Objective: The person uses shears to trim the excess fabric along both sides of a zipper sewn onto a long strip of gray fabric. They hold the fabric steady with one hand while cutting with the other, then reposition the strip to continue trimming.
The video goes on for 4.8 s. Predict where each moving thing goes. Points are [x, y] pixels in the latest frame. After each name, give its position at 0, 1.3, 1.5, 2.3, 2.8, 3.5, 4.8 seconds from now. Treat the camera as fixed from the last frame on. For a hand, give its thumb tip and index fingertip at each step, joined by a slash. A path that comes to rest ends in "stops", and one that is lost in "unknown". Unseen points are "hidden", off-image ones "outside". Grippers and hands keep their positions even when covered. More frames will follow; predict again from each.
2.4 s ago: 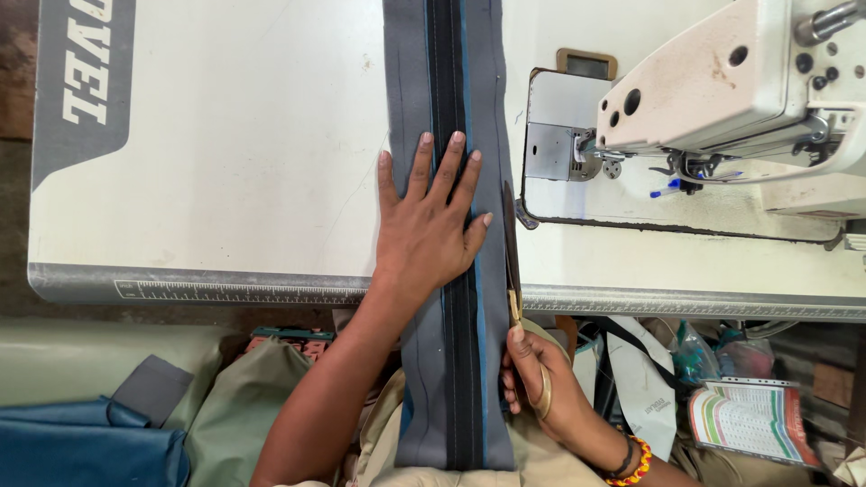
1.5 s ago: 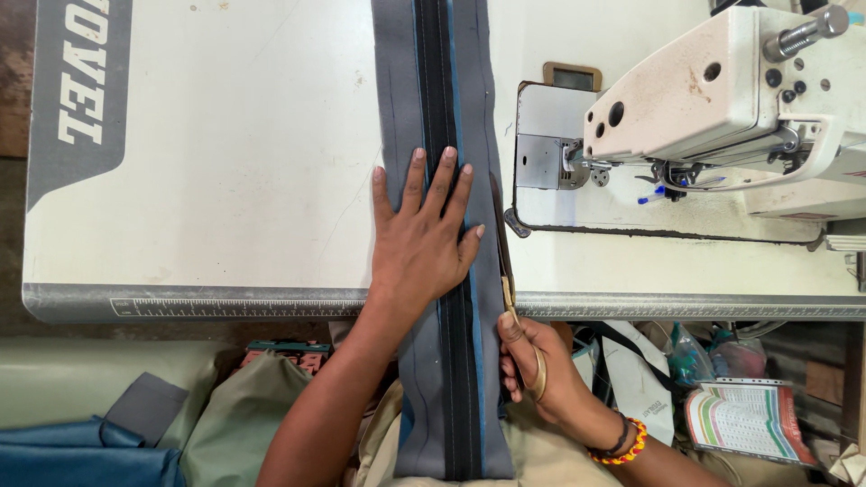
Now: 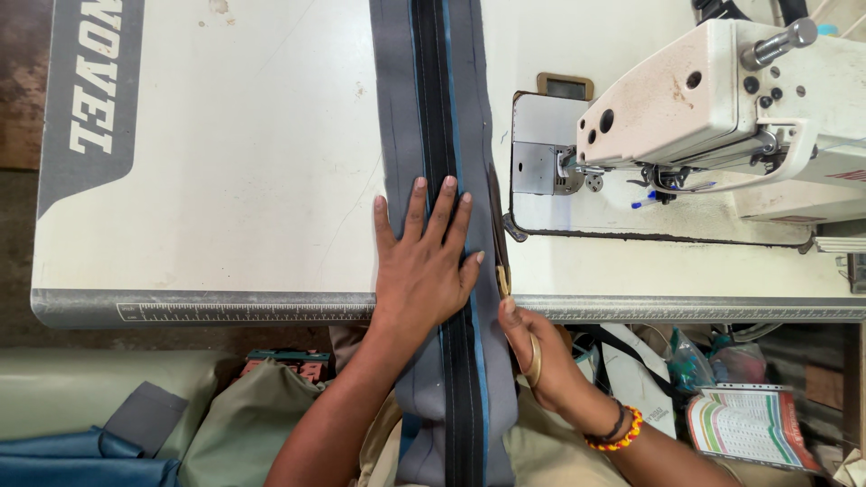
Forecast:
brass-handled tailor shears: [503, 280] [505, 292] [502, 293] [502, 296] [503, 293] [503, 299] [497, 258]
gray fabric strip with zipper: [447, 230] [442, 218] [443, 230] [444, 265] stops
left hand: [478, 251]/[463, 197] [481, 277]/[463, 227] [468, 186]/[460, 134] [470, 218]/[457, 162] [471, 218]/[458, 163] [471, 219]/[458, 164] [470, 226]/[458, 170]
right hand: [506, 302]/[505, 343] [511, 323]/[501, 363] [508, 319]/[505, 363] [507, 323]/[499, 364] [509, 321]/[498, 361] [504, 329]/[502, 367] [500, 279]/[497, 323]

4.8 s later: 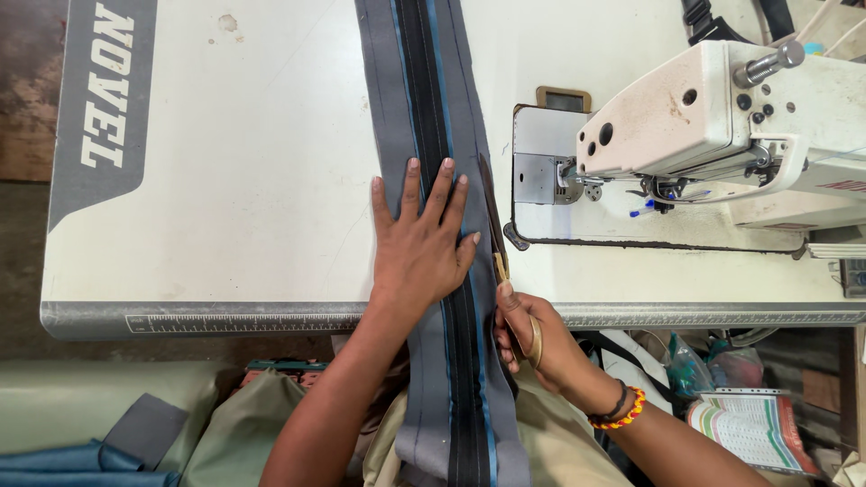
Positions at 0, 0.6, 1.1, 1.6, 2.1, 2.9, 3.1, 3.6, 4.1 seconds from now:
brass-handled tailor shears: [501, 265] [507, 322] [507, 310] [502, 294] [508, 299] [513, 308] [510, 296] [504, 279] [496, 255]
gray fabric strip with zipper: [449, 271] [449, 309] [448, 295] [439, 275] [434, 261] stops
left hand: [473, 234]/[460, 180] [485, 293]/[463, 239] [453, 211]/[435, 158] stops
right hand: [504, 286]/[502, 329] [513, 351]/[513, 388] [514, 340]/[512, 378] [507, 326]/[513, 363] [509, 332]/[514, 368] [512, 341]/[521, 376] [513, 330]/[516, 365] [501, 307]/[514, 346] [502, 283]/[506, 323]

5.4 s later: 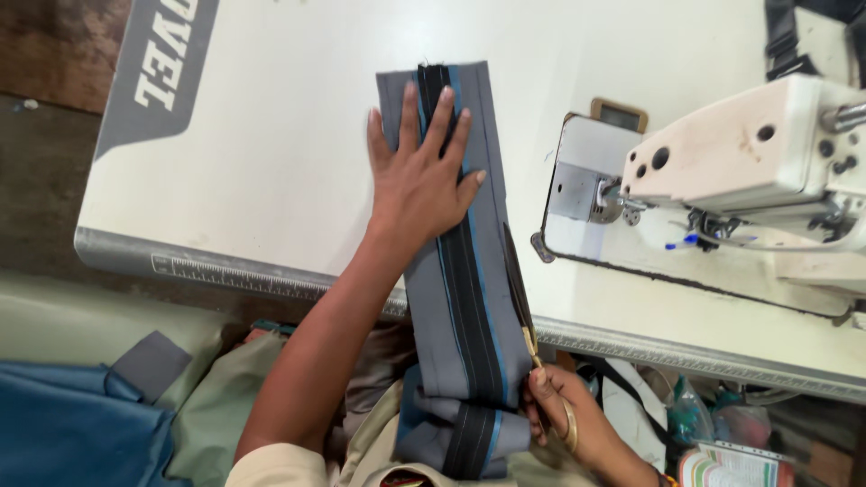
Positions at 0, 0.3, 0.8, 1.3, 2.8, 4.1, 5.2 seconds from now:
brass-handled tailor shears: [529, 335] [522, 313] [519, 294] [520, 296] [508, 239] [499, 202] [493, 174]
gray fabric strip with zipper: [471, 331] [470, 317] [459, 292] [462, 290] [457, 281] [454, 276] [450, 276]
right hand: [536, 370]/[531, 404] [528, 344]/[524, 382] [521, 324]/[521, 364] [520, 326]/[522, 365] [508, 264]/[510, 307] [496, 227]/[501, 273] [492, 194]/[496, 243]

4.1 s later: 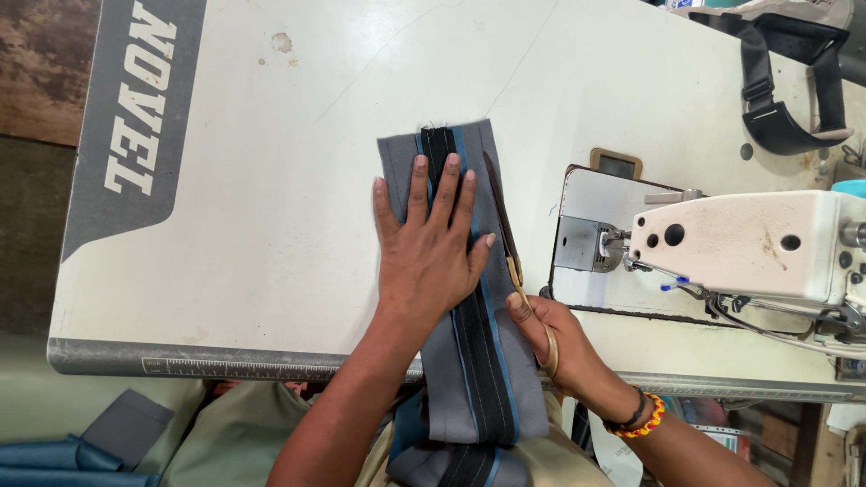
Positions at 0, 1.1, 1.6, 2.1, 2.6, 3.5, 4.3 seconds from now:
brass-handled tailor shears: [514, 268] [507, 240] [508, 236] [510, 241] [526, 256] [616, 417] [597, 411]
gray fabric strip with zipper: [478, 354] [475, 357] [476, 355] [474, 357] [469, 348] [484, 319] [395, 211]
left hand: [490, 235]/[466, 176] [486, 235]/[466, 176] [488, 237]/[468, 177] [488, 241]/[467, 181] [488, 238]/[467, 181] [542, 388]/[524, 326] [450, 276]/[443, 202]
right hand: [514, 297]/[519, 339] [510, 264]/[512, 309] [507, 260]/[514, 303] [508, 258]/[516, 300] [525, 267]/[526, 305] [595, 439]/[593, 444] [579, 440]/[577, 432]

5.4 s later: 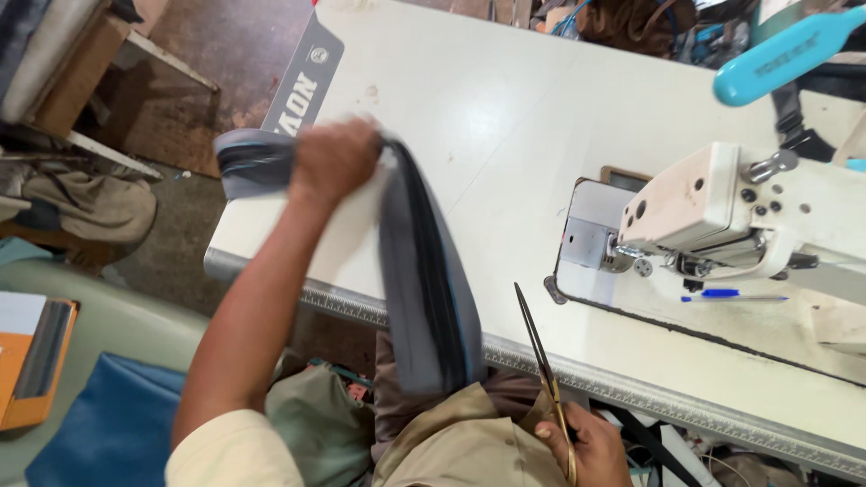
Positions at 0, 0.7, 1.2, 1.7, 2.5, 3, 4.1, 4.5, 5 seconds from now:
brass-handled tailor shears: [552, 390] [579, 323] [564, 288] [557, 305] [557, 305] [557, 305] [549, 410] [510, 395] [515, 393]
gray fabric strip with zipper: [386, 169] [158, 94] outside outside outside outside hidden hidden hidden
gray fabric strip with zipper: hidden hidden hidden outside [392, 199] [411, 205] [415, 198] [433, 199] [437, 201]
left hand: [371, 144]/[362, 142] [133, 60]/[78, 16] unknown
right hand: [540, 424]/[556, 426] [569, 370]/[611, 375] [608, 340]/[599, 312] [268, 436]/[229, 331] [417, 337]/[417, 314] [463, 387]/[474, 344] [565, 459]/[557, 484] [529, 436]/[515, 470] [518, 434]/[516, 470]

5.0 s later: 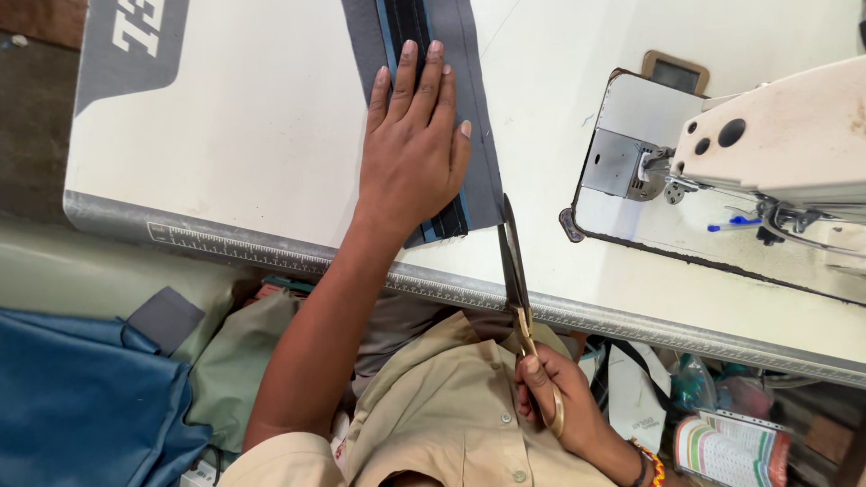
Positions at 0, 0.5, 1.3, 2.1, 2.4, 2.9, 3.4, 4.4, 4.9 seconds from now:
brass-handled tailor shears: [522, 319] [525, 311] [523, 306] [517, 278] [516, 279] [517, 274] [518, 271] [504, 213] [499, 206]
gray fabric strip with zipper: [424, 95] [425, 99] [426, 96] [417, 83] [418, 81] [418, 84] [419, 77] [404, 37] [405, 39]
right hand: [527, 359]/[522, 387] [526, 353]/[530, 383] [524, 345]/[531, 384] [519, 316]/[521, 352] [519, 313]/[523, 353] [522, 314]/[522, 352] [520, 310]/[524, 349] [509, 249]/[509, 294] [501, 238]/[503, 283]

